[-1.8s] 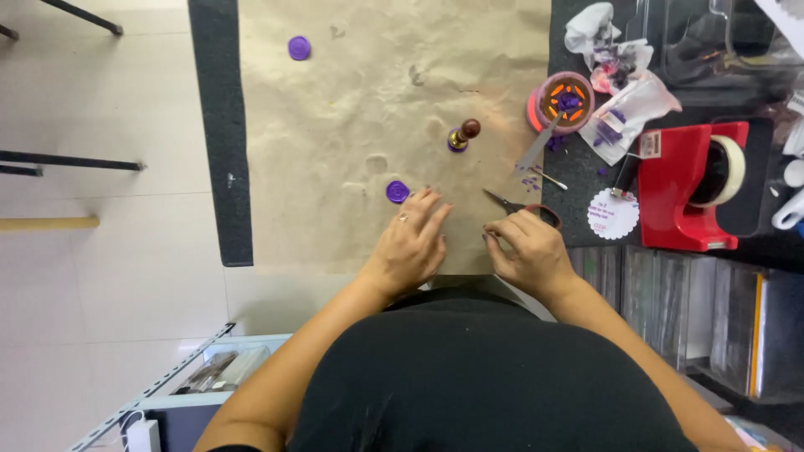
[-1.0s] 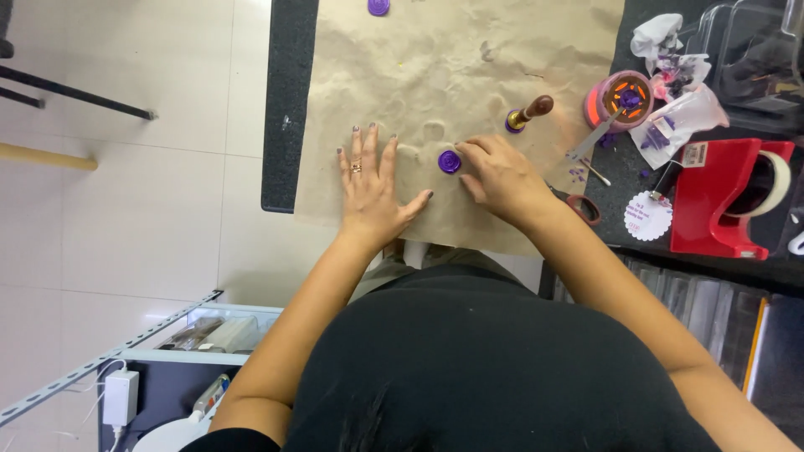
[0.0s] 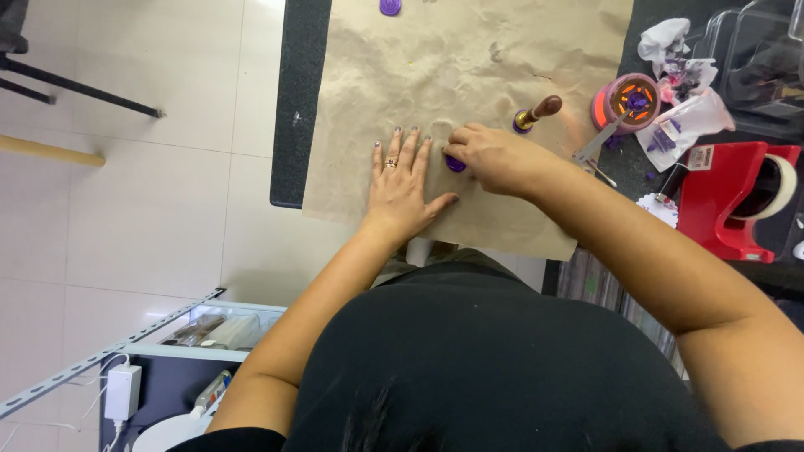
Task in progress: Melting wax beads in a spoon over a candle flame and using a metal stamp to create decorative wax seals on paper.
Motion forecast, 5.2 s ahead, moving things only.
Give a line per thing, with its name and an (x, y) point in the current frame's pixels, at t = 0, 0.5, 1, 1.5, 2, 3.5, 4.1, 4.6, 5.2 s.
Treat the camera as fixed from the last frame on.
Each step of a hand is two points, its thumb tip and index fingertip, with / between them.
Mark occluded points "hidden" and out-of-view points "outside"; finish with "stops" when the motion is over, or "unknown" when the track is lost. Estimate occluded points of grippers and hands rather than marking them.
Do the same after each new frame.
purple wax seal: (455, 162) (455, 162) (455, 162) (452, 165) hidden (463, 171) (480, 162) (467, 159) (391, 0)
left hand: (456, 199)/(427, 143) (458, 198)/(428, 142) (457, 199)/(428, 141) (458, 199)/(427, 141) (459, 199)/(429, 139) (458, 199)/(429, 139) (474, 171)/(466, 154) (461, 150)/(462, 148) outside
right hand: (477, 171)/(456, 156) (471, 171)/(455, 150) (473, 170)/(460, 157) (469, 167)/(445, 149) (456, 163)/(447, 158) (467, 164)/(468, 166) (482, 168)/(485, 151) (487, 156)/(482, 144) (501, 204)/(493, 201)

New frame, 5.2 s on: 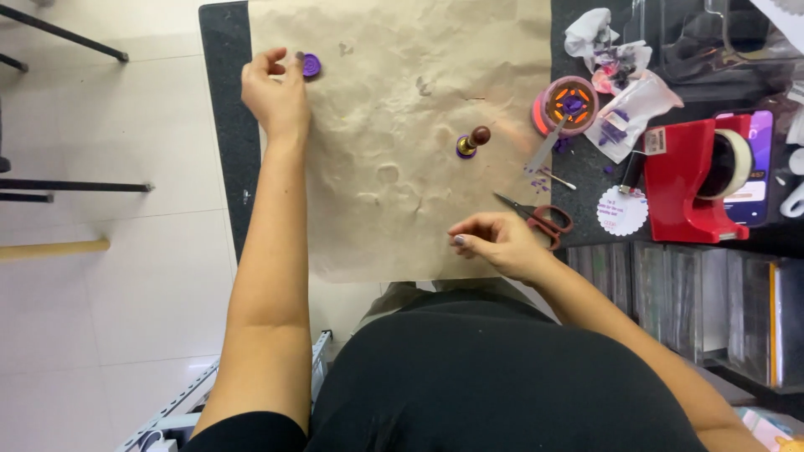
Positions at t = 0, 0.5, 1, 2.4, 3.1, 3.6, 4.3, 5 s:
cotton swab: (559, 180) (557, 180) (558, 179) (594, 98) (593, 109) stops
left hand: (294, 55)/(285, 52) (502, 216)/(500, 214) (546, 225)/(541, 186) (542, 157)/(542, 134) (544, 155)/(555, 159) stops
right hand: (457, 238)/(450, 235) (563, 192)/(566, 182) (570, 186)/(569, 180) (613, 100)/(613, 97) (601, 111)/(607, 108) (605, 111)/(608, 108) stops

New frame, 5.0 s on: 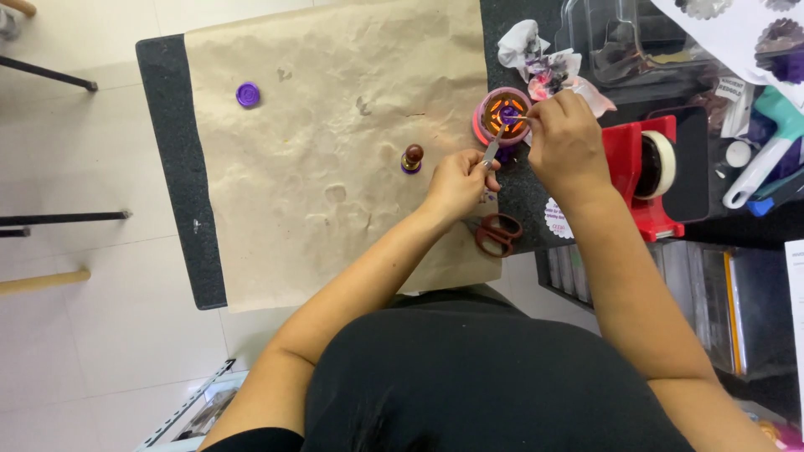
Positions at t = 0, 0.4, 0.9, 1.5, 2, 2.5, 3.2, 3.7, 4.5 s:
right hand: (536, 119)/(533, 118) (553, 105)/(544, 104) (552, 113)/(543, 112) (547, 116)/(540, 116) (545, 117)/(539, 115) (531, 118)/(534, 119) (545, 116)/(544, 117) (556, 117)/(545, 116) (538, 121)/(540, 123)

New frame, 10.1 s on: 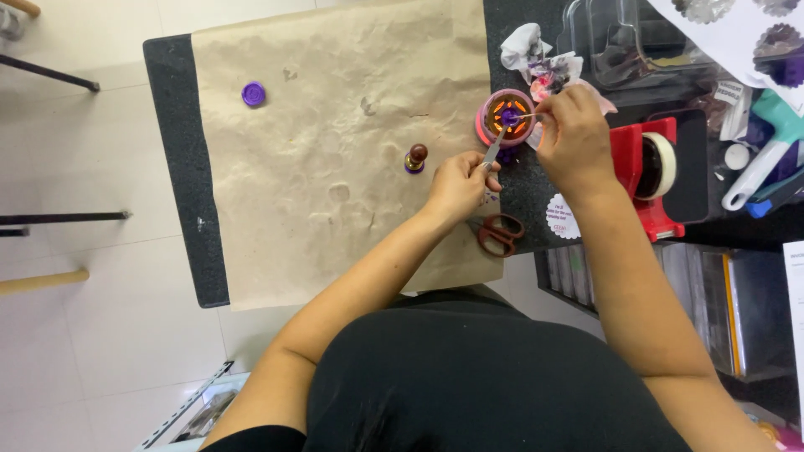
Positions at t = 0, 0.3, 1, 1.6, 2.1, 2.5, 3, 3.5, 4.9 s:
right hand: (552, 115)/(539, 113) (548, 116)/(538, 113) (542, 109)/(542, 114) (540, 116)/(541, 118) (541, 117)/(540, 121) (542, 114)/(541, 120) (547, 113)/(547, 118) (533, 113)/(536, 118) (536, 117)/(538, 119)

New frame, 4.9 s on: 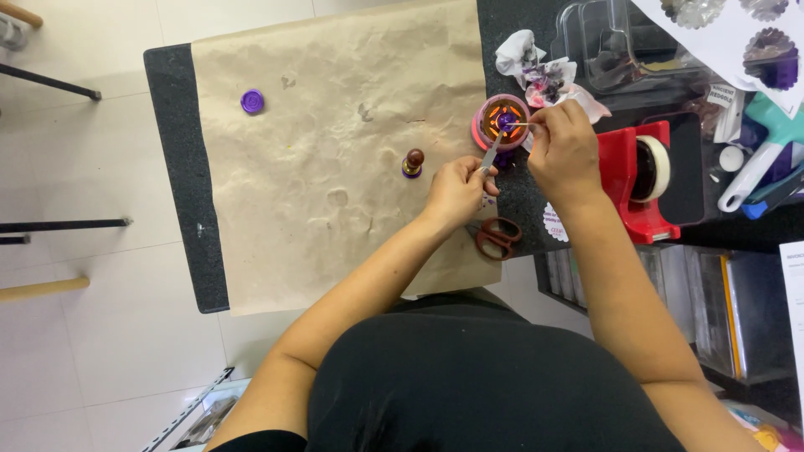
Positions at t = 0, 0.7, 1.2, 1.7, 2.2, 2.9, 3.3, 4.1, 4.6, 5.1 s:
right hand: (532, 122)/(534, 124) (535, 115)/(541, 122) (537, 114)/(539, 134) (538, 113)/(551, 126) (531, 126)/(539, 128) (533, 130)/(538, 130) (535, 131)/(540, 132) (529, 129)/(535, 130) (531, 127)/(535, 125) (540, 121)/(547, 121)

